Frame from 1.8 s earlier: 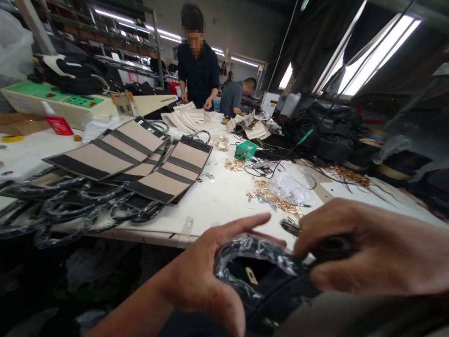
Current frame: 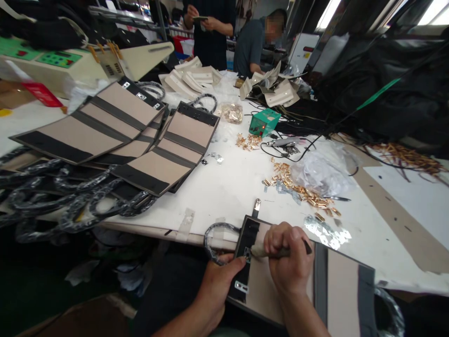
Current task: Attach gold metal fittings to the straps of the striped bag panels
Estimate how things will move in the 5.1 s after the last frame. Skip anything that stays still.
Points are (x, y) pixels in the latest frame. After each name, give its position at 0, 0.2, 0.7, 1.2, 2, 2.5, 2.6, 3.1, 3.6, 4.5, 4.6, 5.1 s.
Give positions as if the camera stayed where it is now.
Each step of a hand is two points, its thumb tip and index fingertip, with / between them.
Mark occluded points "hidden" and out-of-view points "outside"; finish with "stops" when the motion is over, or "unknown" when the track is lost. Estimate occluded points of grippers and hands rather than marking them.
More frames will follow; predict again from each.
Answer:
beige and black striped bag panel: (303, 279) (306, 277) (302, 275) (303, 276) (297, 286) (291, 275) stops
dark-handled hand tool: (281, 250) (275, 250) (239, 249) (273, 258) (301, 267) (319, 272) (319, 272) (319, 272) (319, 272) hidden hidden hidden
small slotted metal plate: hidden hidden hidden hidden hidden hidden hidden hidden hidden hidden (342, 231) (326, 224)
left hand: (248, 255)/(248, 262) (249, 254)/(247, 260) (244, 250)/(244, 249) (247, 257)/(245, 265) (214, 267)/(205, 245) (246, 242)/(253, 222) (247, 243)/(253, 223) (248, 240)/(256, 222) (248, 242)/(253, 220) stops
right hand: (294, 228)/(288, 249) (277, 236)/(271, 254) (221, 244)/(235, 263) (267, 254)/(262, 271) (261, 229)/(257, 227) (262, 230)/(259, 231) (263, 233)/(259, 232) (260, 238)/(256, 232) (284, 233)/(278, 233) (351, 236)/(344, 230) (351, 236)/(347, 234) (334, 228)/(326, 225)

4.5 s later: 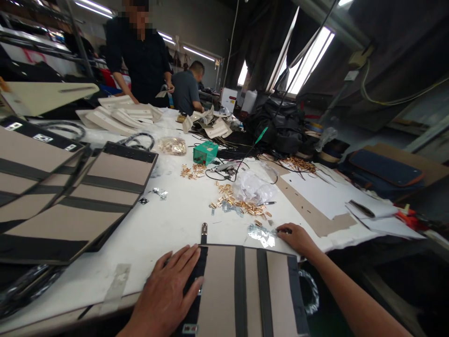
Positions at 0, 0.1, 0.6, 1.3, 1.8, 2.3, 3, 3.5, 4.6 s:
small slotted metal plate: hidden (276, 232) (259, 231) (200, 253) (199, 254) (196, 249) (197, 247) (235, 226) hidden
right hand: (281, 234)/(278, 231) (281, 234)/(279, 233) (263, 232)/(260, 232) (204, 252)/(199, 254) (205, 253)/(197, 255) (201, 251)/(192, 249) (199, 244)/(195, 243) (238, 225)/(233, 226) (211, 216)/(207, 216)

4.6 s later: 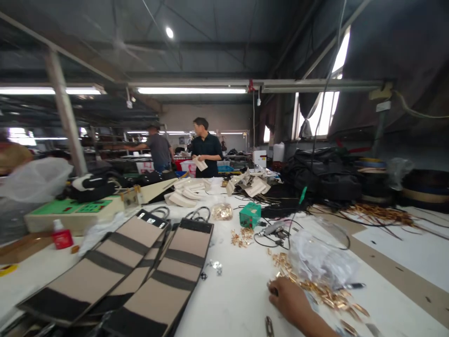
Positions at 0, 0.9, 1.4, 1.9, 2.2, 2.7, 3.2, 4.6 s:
small slotted metal plate: hidden hidden hidden (286, 336) outside stops

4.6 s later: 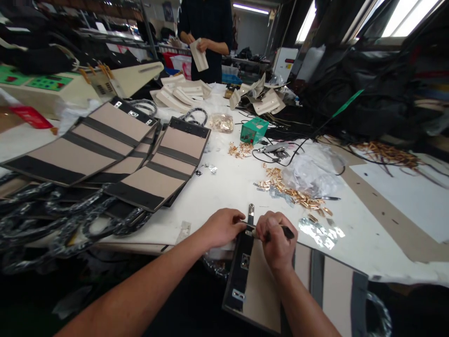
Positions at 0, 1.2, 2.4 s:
right hand: (270, 220)/(271, 237) (252, 217)/(257, 234) (258, 220)/(261, 236)

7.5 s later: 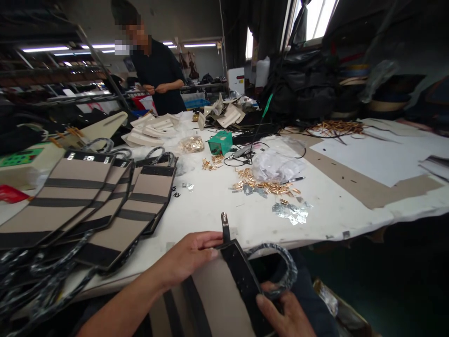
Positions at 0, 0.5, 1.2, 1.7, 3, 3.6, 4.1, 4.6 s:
beige and black striped bag panel: (203, 300) (198, 291) (194, 294) (188, 292) (190, 297) stops
small slotted metal plate: hidden hidden hidden hidden (255, 195) (252, 195) (223, 237) (231, 236)
left hand: (221, 253)/(231, 236) (220, 238)/(225, 234) (226, 262)/(228, 238) (229, 256)/(227, 232) stops

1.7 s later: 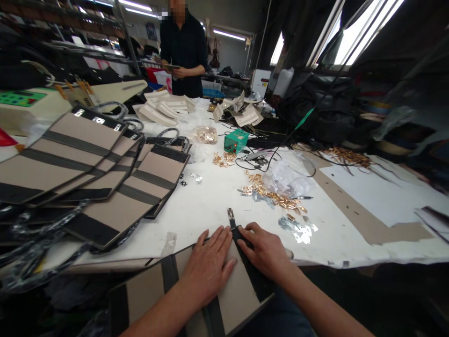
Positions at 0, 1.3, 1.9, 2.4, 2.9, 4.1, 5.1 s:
small slotted metal plate: hidden (265, 202) (262, 201) (234, 239) (241, 241) (243, 237) (238, 233)
left hand: (234, 259)/(235, 234) (233, 261)/(235, 235) (236, 261)/(235, 237) (237, 260)/(236, 234) (236, 260)/(235, 236) (238, 259)/(237, 234) (240, 252)/(239, 235)
right hand: (242, 240)/(237, 229) (268, 204)/(266, 203) (267, 204)/(264, 204) (240, 233)/(237, 236) (244, 235)/(237, 234) (247, 235)/(241, 231) (242, 234)/(240, 231)

